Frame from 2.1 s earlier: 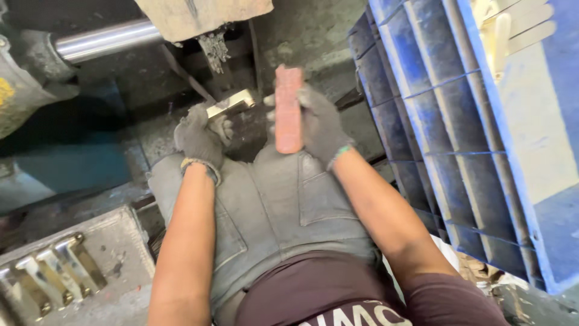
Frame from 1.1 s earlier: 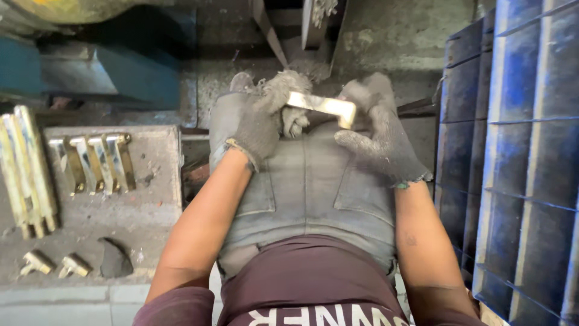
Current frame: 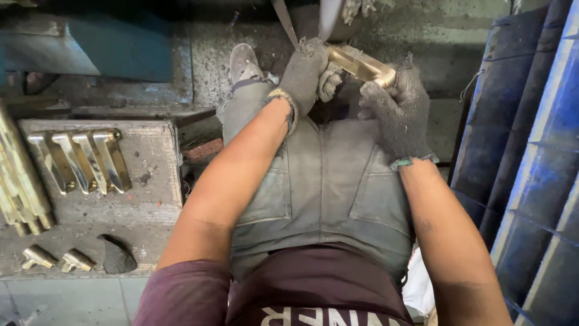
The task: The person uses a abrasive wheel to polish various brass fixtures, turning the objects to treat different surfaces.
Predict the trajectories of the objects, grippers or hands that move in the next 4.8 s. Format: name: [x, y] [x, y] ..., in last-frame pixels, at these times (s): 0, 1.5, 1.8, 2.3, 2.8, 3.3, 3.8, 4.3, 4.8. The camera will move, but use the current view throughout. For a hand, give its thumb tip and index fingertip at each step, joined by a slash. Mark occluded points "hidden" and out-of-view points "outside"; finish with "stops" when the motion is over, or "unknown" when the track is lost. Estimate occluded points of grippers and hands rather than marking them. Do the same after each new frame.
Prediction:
L-shaped brass spout: [358, 62] [327, 50] [340, 134] [319, 82] [316, 58] [325, 55] [333, 48] [328, 124] [339, 129]
left hand: [324, 50]/[337, 55] [291, 39]/[304, 50] [315, 151]/[310, 113] [303, 106]/[291, 75] [299, 68]/[294, 54] [311, 59]/[278, 25] [319, 52]/[314, 40] [305, 139]/[299, 102] [312, 146]/[311, 119]
right hand: [369, 84]/[375, 75] [350, 74]/[350, 68] [374, 150]/[368, 118] [381, 67]/[340, 70] [371, 40]/[338, 52] [378, 39]/[346, 53] [384, 36]/[355, 46] [394, 127]/[364, 95] [399, 139]/[378, 110]

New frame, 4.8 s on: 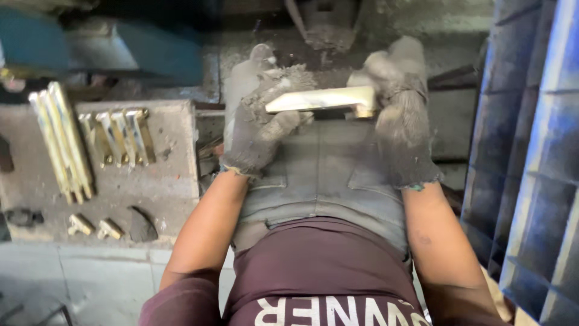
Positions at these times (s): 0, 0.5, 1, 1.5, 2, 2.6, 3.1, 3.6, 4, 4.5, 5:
L-shaped brass spout: [322, 99] [332, 117] [343, 77] [353, 43] [349, 38] [339, 36] [327, 32] [322, 67] [305, 100] [305, 54] [310, 45]
left hand: [296, 115]/[297, 94] [295, 118]/[302, 95] [306, 61]/[320, 69] [318, 35]/[329, 43] [316, 36]/[322, 40] [305, 34]/[309, 37] [295, 27]/[301, 36] [285, 66]/[292, 72] [270, 120]/[276, 90] [278, 70]/[282, 71] [283, 55]/[282, 48]
right hand: [377, 101]/[360, 79] [371, 124]/[360, 97] [357, 97]/[367, 71] [359, 47]/[367, 36] [353, 36]/[360, 29] [345, 34]/[346, 37] [339, 30]/[350, 33] [343, 86]/[342, 49] [334, 99]/[319, 60] [325, 44]/[313, 36] [330, 40]/[323, 43]

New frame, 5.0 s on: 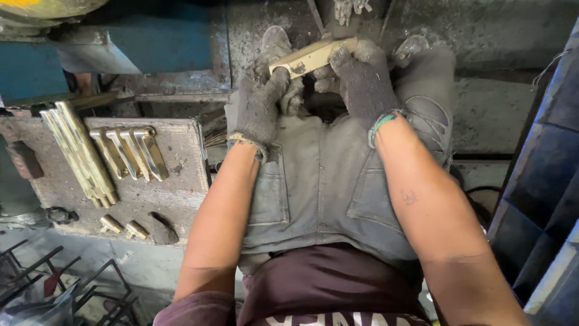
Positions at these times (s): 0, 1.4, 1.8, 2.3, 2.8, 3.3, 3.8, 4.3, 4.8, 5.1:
L-shaped brass spout: [313, 57] [339, 91] [332, 128] [346, 134] [351, 160] [363, 46] [355, 41] [352, 39] [343, 32] [334, 35]
left hand: [284, 70]/[284, 61] [298, 99]/[306, 73] [297, 141]/[298, 116] [285, 158]/[286, 105] [284, 132]/[309, 105] [326, 41]/[339, 37] [322, 33]/[332, 32] [317, 33]/[329, 25] [309, 31]/[318, 23] [303, 29]/[314, 26]
right hand: [335, 50]/[328, 54] [363, 92]/[366, 51] [358, 131]/[359, 75] [335, 176]/[339, 148] [358, 185]/[357, 160] [369, 62]/[364, 63] [365, 48]/[360, 42] [360, 42]/[359, 35] [352, 30]/[354, 30] [346, 38]/[343, 35]

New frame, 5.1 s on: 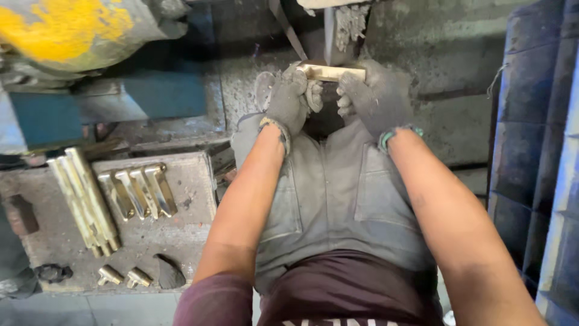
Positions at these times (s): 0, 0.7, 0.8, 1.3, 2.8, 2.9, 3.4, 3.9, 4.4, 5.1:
L-shaped brass spout: [331, 73] [365, 167] [367, 166] [348, 141] [331, 81] [333, 79] [337, 70] [338, 140] [339, 138] [320, 87]
left hand: [303, 70]/[312, 67] [343, 201]/[344, 151] [343, 200]/[347, 153] [330, 175]/[314, 133] [325, 93]/[310, 78] [326, 91]/[306, 71] [329, 81]/[319, 69] [320, 177]/[311, 130] [321, 174]/[308, 131] [325, 103]/[301, 83]
right hand: [344, 75]/[340, 73] [383, 172]/[381, 147] [387, 171]/[381, 148] [370, 139]/[355, 118] [353, 78]/[350, 81] [354, 76]/[351, 81] [357, 65]/[350, 68] [362, 143]/[359, 111] [367, 138]/[358, 113] [340, 84]/[327, 76]

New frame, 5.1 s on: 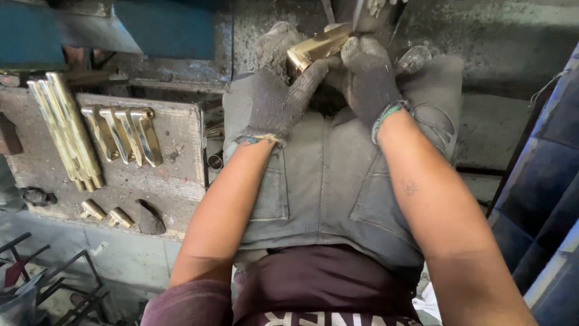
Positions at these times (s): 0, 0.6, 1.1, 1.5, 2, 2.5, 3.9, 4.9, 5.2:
L-shaped brass spout: [324, 45] [336, 42] [350, 41] [348, 119] [344, 125] [357, 134] [377, 56] [375, 35] [367, 35]
left hand: [326, 65]/[302, 38] [340, 53]/[319, 27] [341, 50]/[324, 29] [324, 158]/[314, 99] [320, 162]/[311, 107] [322, 166]/[318, 118] [351, 42]/[366, 44] [349, 29]/[357, 34] [345, 32]/[351, 35]
right hand: [348, 45]/[335, 34] [357, 48]/[358, 34] [380, 44]/[365, 35] [380, 128]/[374, 85] [374, 128]/[371, 93] [385, 140]/[389, 102] [389, 77]/[383, 63] [376, 40]/[376, 37] [371, 40]/[370, 34]

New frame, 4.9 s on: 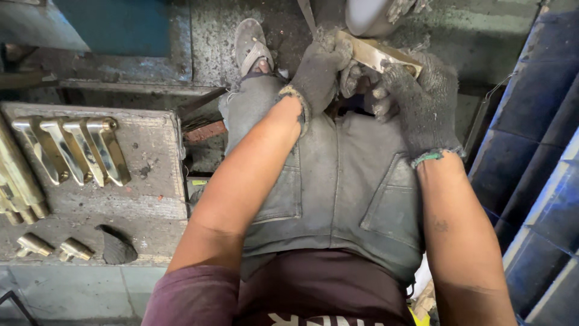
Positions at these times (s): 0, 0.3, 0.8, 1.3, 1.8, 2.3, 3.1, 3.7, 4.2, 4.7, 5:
L-shaped brass spout: [380, 57] [370, 55] [356, 47] [379, 175] [379, 193] [334, 104] [334, 59] [344, 53] [358, 46] [355, 155] [352, 153]
left hand: [349, 43]/[357, 49] [342, 44]/[348, 49] [326, 31]/[334, 34] [342, 185]/[352, 139] [343, 205]/[357, 150] [322, 130]/[305, 82] [329, 71]/[316, 47] [343, 63]/[328, 37] [355, 56]/[344, 47] [330, 180]/[319, 130] [328, 183]/[319, 138]
right hand: [388, 68]/[384, 62] [381, 66]/[378, 57] [372, 56]/[368, 58] [400, 199]/[392, 155] [408, 214]/[409, 161] [377, 95]/[358, 80] [371, 59]/[360, 47] [383, 57]/[379, 46] [391, 51]/[383, 43] [401, 148]/[394, 118] [394, 146]/[385, 113]

